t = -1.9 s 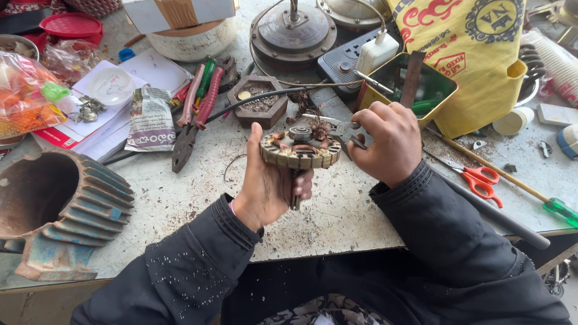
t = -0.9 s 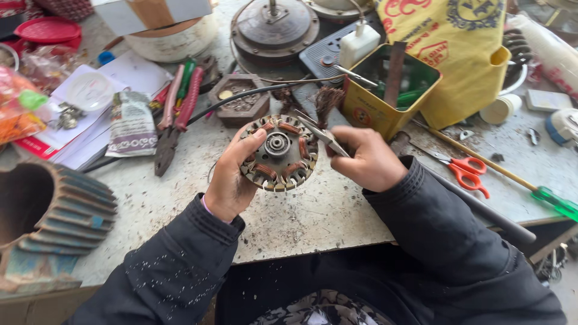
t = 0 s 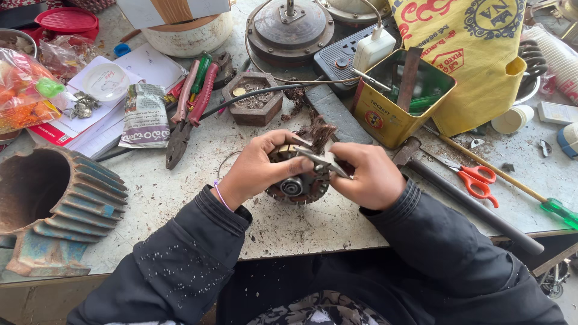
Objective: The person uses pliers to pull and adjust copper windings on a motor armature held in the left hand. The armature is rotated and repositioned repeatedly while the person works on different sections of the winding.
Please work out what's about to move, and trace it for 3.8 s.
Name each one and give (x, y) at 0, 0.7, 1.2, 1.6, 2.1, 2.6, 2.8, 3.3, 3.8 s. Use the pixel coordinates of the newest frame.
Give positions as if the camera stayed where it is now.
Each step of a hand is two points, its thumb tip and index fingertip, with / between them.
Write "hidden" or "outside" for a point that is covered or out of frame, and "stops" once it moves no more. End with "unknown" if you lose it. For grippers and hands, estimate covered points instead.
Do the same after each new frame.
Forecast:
round motor armature with shaft: (298, 178) (316, 173) (315, 194) (318, 203) (316, 209) (313, 211) (311, 206) stops
grey needle-nose pliers: (327, 162) (356, 163) (364, 197) (370, 216) (362, 228) (352, 235) (354, 226) (353, 224) (361, 225)
bundle of copper winding wire: (321, 135) (367, 134) (380, 162) (385, 176) (367, 197) (363, 205) (371, 195) (360, 221) (384, 199)
left hand: (309, 163)/(308, 146) (328, 162)/(322, 147) (337, 170)/(315, 168) (343, 180)/(326, 174) (342, 190)/(327, 183) (341, 195)/(327, 185) (339, 187)/(325, 178) (336, 175)/(324, 175) (337, 172)/(322, 175)
right hand: (333, 175)/(331, 162) (353, 176)/(361, 159) (356, 215)/(362, 215) (361, 231)/(355, 236) (359, 243)/(344, 254) (353, 279)/(339, 270) (353, 276)/(335, 250) (357, 245)/(374, 216) (354, 249)/(367, 226)

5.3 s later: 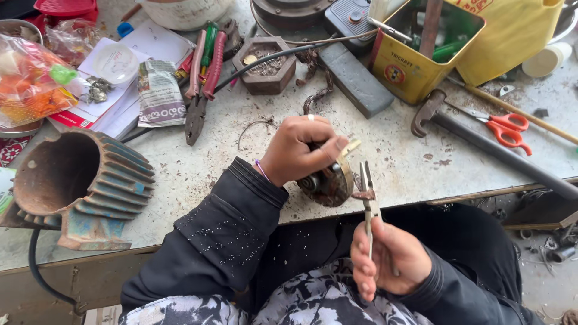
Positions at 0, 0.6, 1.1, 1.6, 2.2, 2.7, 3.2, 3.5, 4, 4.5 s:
round motor armature with shaft: (325, 177) (300, 138) (296, 139) (294, 140) (296, 138) stops
grey needle-nose pliers: (370, 208) (363, 68) (334, 87) (330, 100) (332, 97) (332, 93) (332, 93) (344, 85) (345, 85) (358, 59)
bundle of copper winding wire: (363, 195) (348, 55) (316, 75) (316, 83) (314, 79) (315, 74) (301, 59) (302, 64) stops
left hand: (344, 143)/(324, 155) (312, 95)/(301, 104) (299, 99)/(303, 103) (294, 98)/(308, 104) (303, 104)/(313, 96) (303, 105)/(313, 89) (286, 91)/(290, 61) (285, 83)/(292, 67) (287, 80)/(298, 61) (309, 102)/(311, 74)
right hand: (382, 221)/(369, 248) (362, 89)/(351, 98) (339, 97)/(338, 91) (333, 107)/(335, 100) (338, 107)/(346, 106) (345, 95)/(339, 101) (346, 97)/(341, 105) (351, 96)/(350, 93) (348, 99)/(352, 88) (357, 85)/(363, 60)

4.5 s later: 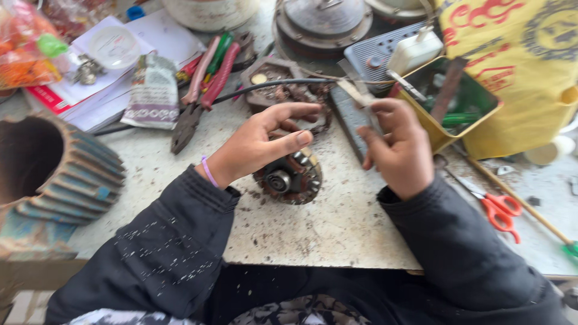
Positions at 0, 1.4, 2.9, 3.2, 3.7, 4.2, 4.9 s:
round motor armature with shaft: (288, 175) (299, 177) (303, 179) (301, 179) (303, 180) (300, 180) (306, 179)
left hand: (309, 140)/(318, 108) (310, 163)/(321, 146) (305, 157)/(317, 143) (306, 158)/(314, 144) (306, 157)/(316, 143) (305, 160)/(313, 141) (308, 164)/(314, 143)
right hand: (362, 130)/(373, 107) (352, 143)/(352, 130) (329, 183)/(321, 168) (328, 183)/(319, 169) (324, 180)/(320, 168) (322, 184)/(315, 169) (335, 184)/(324, 167)

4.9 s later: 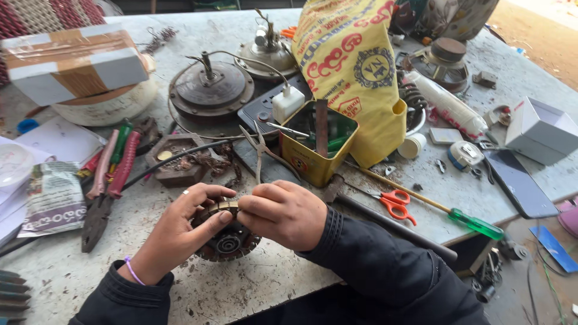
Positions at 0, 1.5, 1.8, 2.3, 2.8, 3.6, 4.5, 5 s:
right hand: (257, 228)/(240, 216) (246, 230)/(235, 221) (244, 228)/(235, 219) (245, 232)/(236, 223) (251, 232)/(237, 223) (246, 231)/(232, 221) (240, 232)/(230, 197) (254, 217)/(252, 190)

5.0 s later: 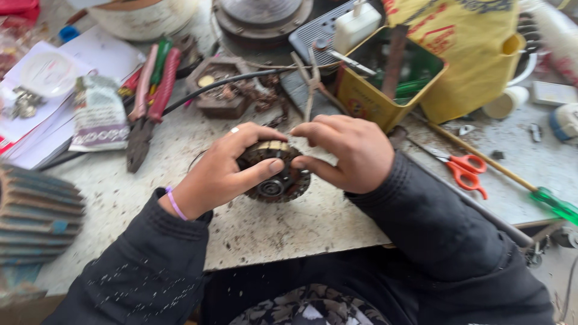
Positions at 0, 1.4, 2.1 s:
left hand: (280, 167)/(282, 140) (257, 124)/(241, 81) (276, 161)/(269, 126)
right hand: (298, 163)/(299, 132) (326, 135)/(325, 129) (319, 134)/(318, 126)

